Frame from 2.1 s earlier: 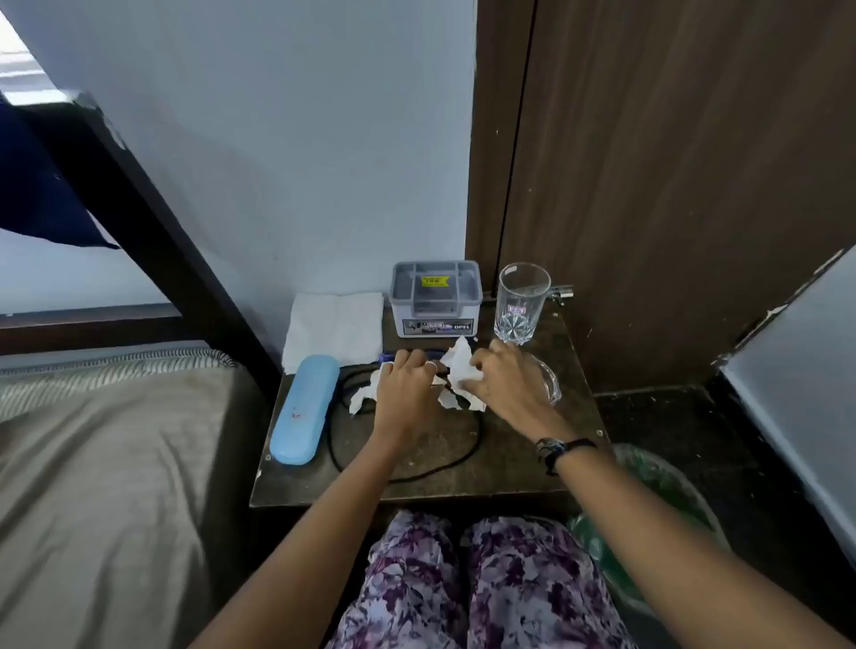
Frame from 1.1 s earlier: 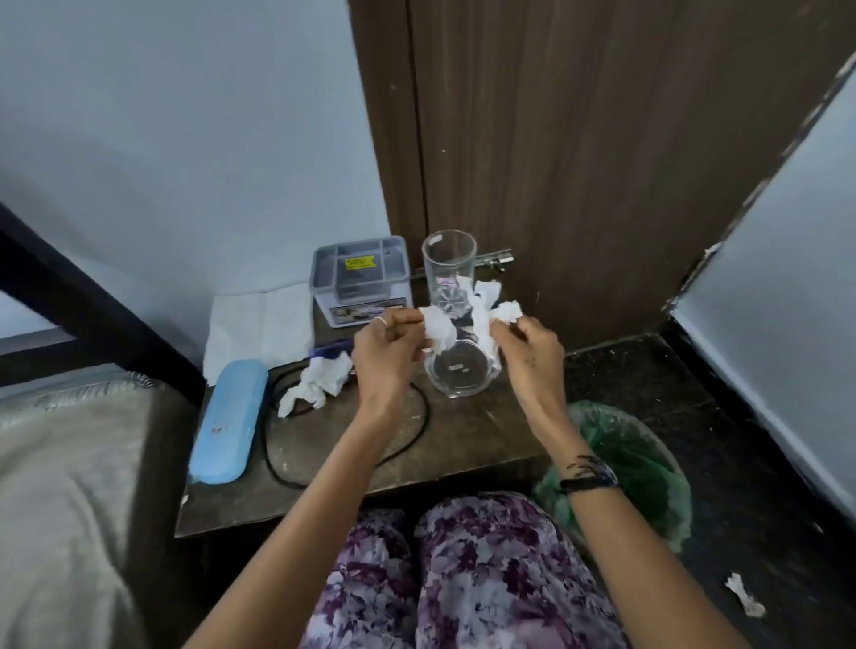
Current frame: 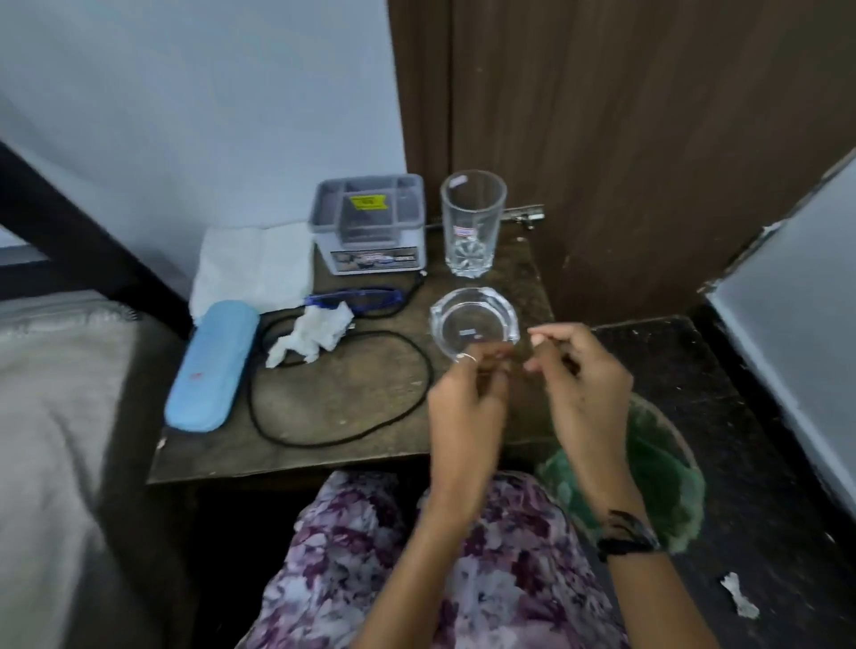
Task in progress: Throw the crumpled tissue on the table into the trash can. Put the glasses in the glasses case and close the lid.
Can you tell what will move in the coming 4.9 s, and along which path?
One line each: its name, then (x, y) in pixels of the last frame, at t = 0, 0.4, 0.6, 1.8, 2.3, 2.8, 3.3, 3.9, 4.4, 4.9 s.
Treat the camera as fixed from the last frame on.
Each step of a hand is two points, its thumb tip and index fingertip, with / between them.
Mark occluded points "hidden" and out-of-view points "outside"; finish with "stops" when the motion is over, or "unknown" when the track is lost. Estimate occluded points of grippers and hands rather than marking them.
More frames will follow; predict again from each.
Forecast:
crumpled white tissue: (312, 333) (321, 331) (321, 334) (649, 446) hidden hidden hidden hidden hidden hidden
light blue glasses case: (213, 364) (213, 364) (213, 364) (213, 364) (213, 364) (213, 364) (215, 336) (259, 332) (364, 365) (355, 371)
left hand: (501, 369)/(518, 345) (268, 351)/(269, 331) (281, 343)/(278, 337) (633, 434)/(640, 423) (618, 403)/(628, 395) (326, 354)/(345, 329) (245, 360)/(201, 320) (252, 373)/(234, 313) (349, 398)/(337, 330) (327, 407)/(304, 339)
right hand: (537, 336)/(526, 331) (321, 325)/(317, 300) (320, 320)/(325, 308) (664, 442)/(657, 435) (645, 407)/(624, 396) (345, 346)/(337, 336) (261, 332)/(258, 333) (267, 339)/(262, 323) (358, 391)/(350, 333) (360, 401)/(355, 337)

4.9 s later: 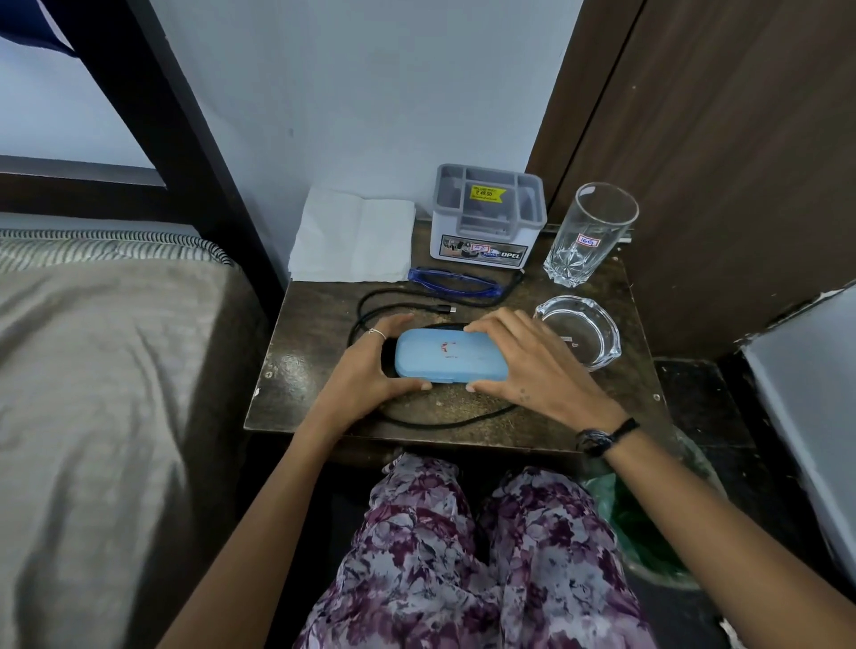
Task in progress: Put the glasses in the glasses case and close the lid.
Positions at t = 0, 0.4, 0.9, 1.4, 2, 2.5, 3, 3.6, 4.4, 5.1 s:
light blue glasses case: (452, 356) (456, 353) (467, 345) (466, 340) (465, 335) (465, 335) (455, 332) (464, 336) (467, 334) (467, 342)
blue-framed glasses: (455, 282) (455, 282) (455, 282) (448, 245) (459, 357) (458, 358) (441, 357) (480, 349) (469, 352) (463, 360)
left hand: (429, 385)/(413, 316) (427, 385)/(401, 298) (427, 386)/(402, 287) (435, 381)/(395, 283) (438, 383)/(386, 283) (438, 378)/(394, 283) (438, 377)/(396, 279) (432, 377)/(392, 284) (432, 376)/(393, 285) (432, 381)/(405, 294)
right hand: (466, 386)/(469, 324) (468, 367)/(462, 318) (465, 263)/(471, 264) (478, 241)/(481, 241) (495, 358)/(498, 356) (494, 351)/(490, 342) (450, 344)/(439, 326) (500, 332)/(508, 308) (505, 342)/(505, 347) (502, 328)/(516, 279)

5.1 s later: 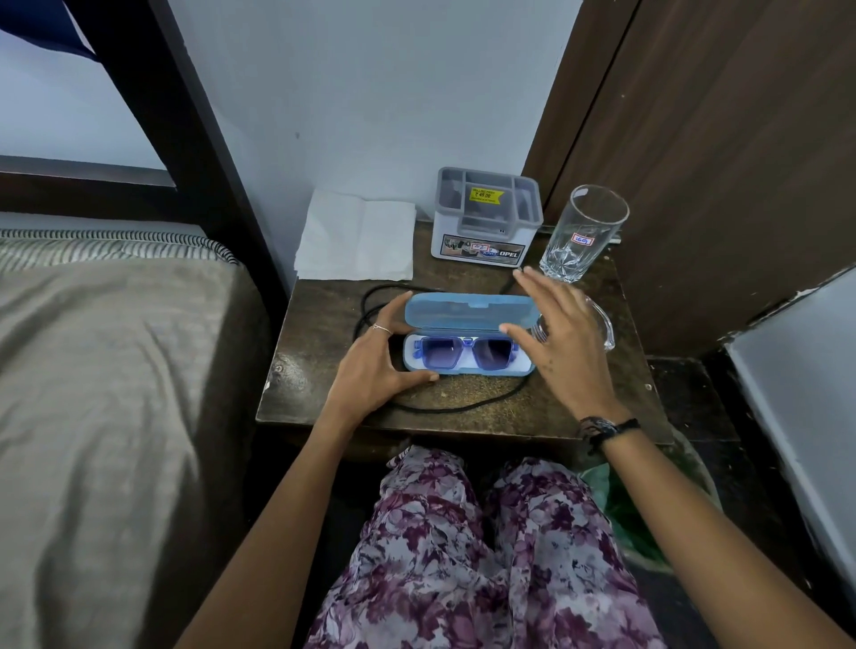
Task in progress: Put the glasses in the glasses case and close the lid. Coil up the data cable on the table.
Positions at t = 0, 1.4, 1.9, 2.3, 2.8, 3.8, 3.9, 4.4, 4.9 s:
light blue glasses case: (471, 335) (457, 350) (335, 295) (337, 304) stops
black data cable: (448, 408) (448, 408) (448, 408) (448, 408) (437, 327) (461, 331) (467, 333) (494, 298) (487, 287)
left hand: (437, 373)/(411, 290) (441, 373)/(442, 323) (337, 335)/(294, 293) (348, 338)/(308, 304) (386, 332)/(388, 306) (466, 279)/(488, 262) (466, 288)/(497, 260) (467, 278)/(475, 264) (509, 241)/(533, 237)
right hand: (505, 321)/(517, 275) (484, 371)/(473, 324) (411, 307)/(400, 275) (406, 334)/(396, 315) (476, 324)/(466, 313) (454, 336)/(475, 301) (460, 343)/(473, 309) (529, 287)/(510, 286) (470, 307)/(459, 331)

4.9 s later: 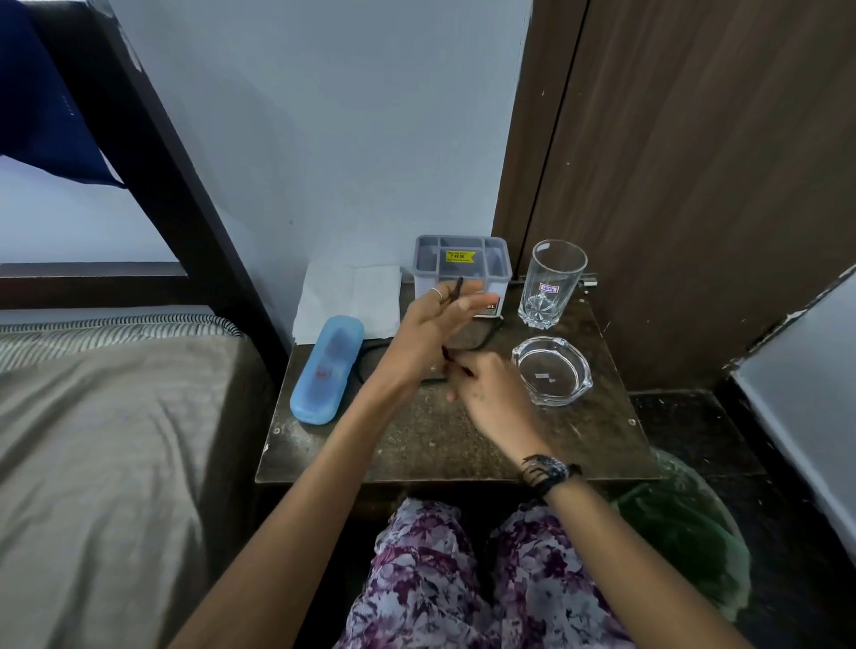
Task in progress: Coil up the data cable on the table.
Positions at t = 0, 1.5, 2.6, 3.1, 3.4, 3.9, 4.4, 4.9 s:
black data cable: (448, 341) (424, 312) (429, 309) (449, 317) (433, 307) (445, 367) (460, 356) (455, 365)
left hand: (468, 299)/(489, 294) (424, 289)/(460, 281) (443, 319)/(440, 340) (451, 298)/(489, 292) (448, 313)/(452, 333) (461, 356)/(458, 377) (445, 319)/(458, 353) (453, 320)/(441, 360)
right hand: (441, 360)/(433, 382) (442, 330)/(428, 350) (449, 352)/(451, 367) (464, 334)/(456, 363) (439, 351)/(434, 352) (476, 327)/(466, 316) (462, 323)/(456, 319) (458, 343)/(455, 335)

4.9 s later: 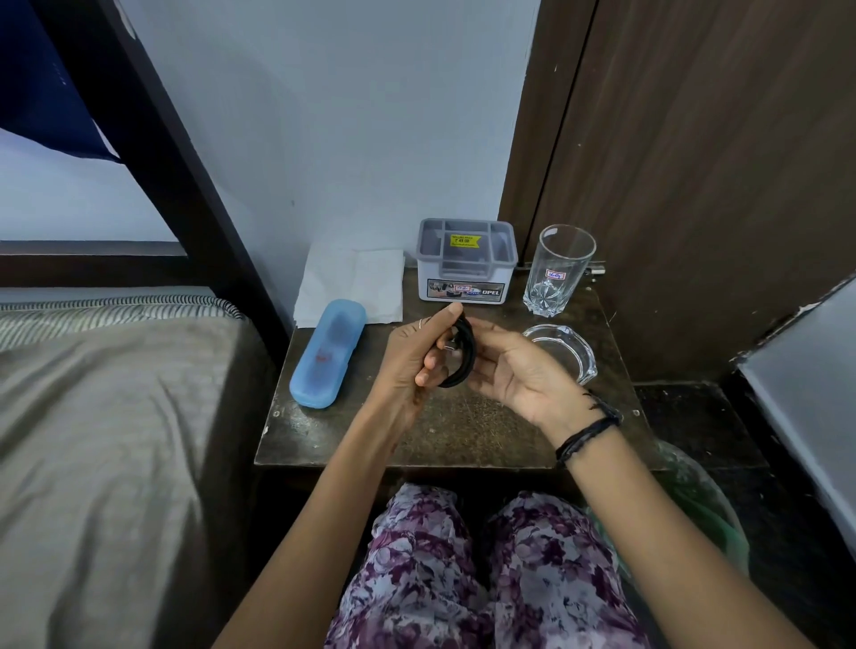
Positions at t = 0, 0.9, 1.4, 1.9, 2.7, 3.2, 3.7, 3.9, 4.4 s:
black data cable: (456, 351) (424, 340) (397, 345) (416, 341) (422, 360) (424, 363) (420, 365) (418, 361) (428, 361)
left hand: (456, 305)/(442, 346) (424, 309)/(419, 353) (389, 309)/(391, 344) (418, 309)/(409, 352) (413, 298)/(404, 369) (430, 342)/(438, 356) (423, 339)/(424, 346) (415, 336)/(422, 346) (438, 343)/(438, 343)
right hand: (460, 329)/(457, 321) (429, 369)/(424, 329) (460, 334)/(452, 329) (429, 366)/(425, 346) (491, 329)/(475, 330) (469, 334)/(478, 328) (482, 368)/(472, 349) (482, 368)/(473, 351) (455, 376)/(453, 374)

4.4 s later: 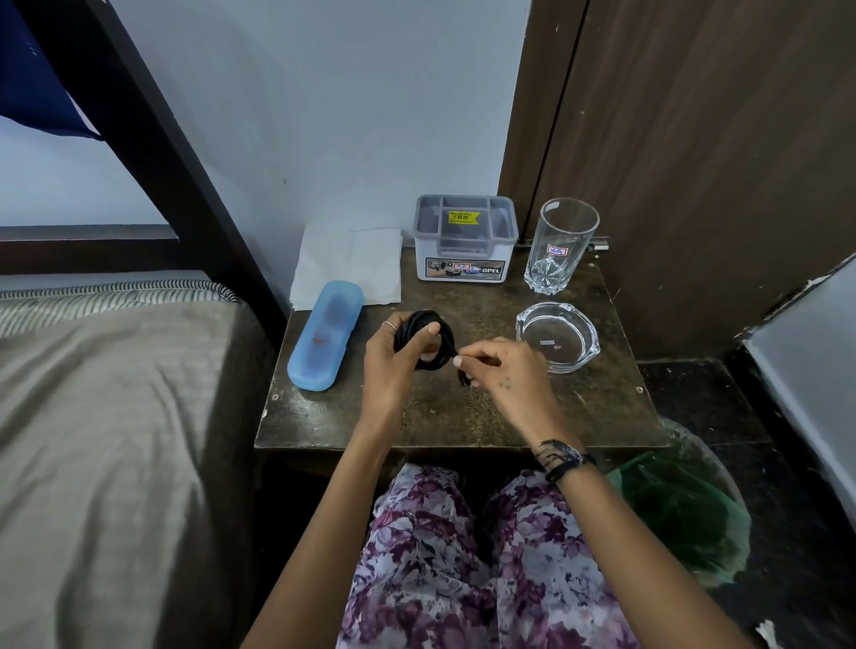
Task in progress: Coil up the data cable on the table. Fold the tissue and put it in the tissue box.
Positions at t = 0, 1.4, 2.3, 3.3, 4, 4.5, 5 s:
black data cable: (427, 341) (456, 349) (453, 351) (437, 353) (399, 338) (387, 323) (380, 333)
left hand: (436, 322)/(436, 322) (443, 346)/(449, 335) (440, 336)/(450, 335) (426, 336)/(429, 340) (397, 336)/(384, 312) (388, 328)/(393, 299) (323, 268)/(317, 252)
right hand: (454, 355)/(452, 354) (480, 339)/(469, 331) (469, 340)/(470, 332) (444, 361)/(435, 340) (411, 324)/(414, 317) (411, 322)/(414, 306) (394, 277)/(404, 294)

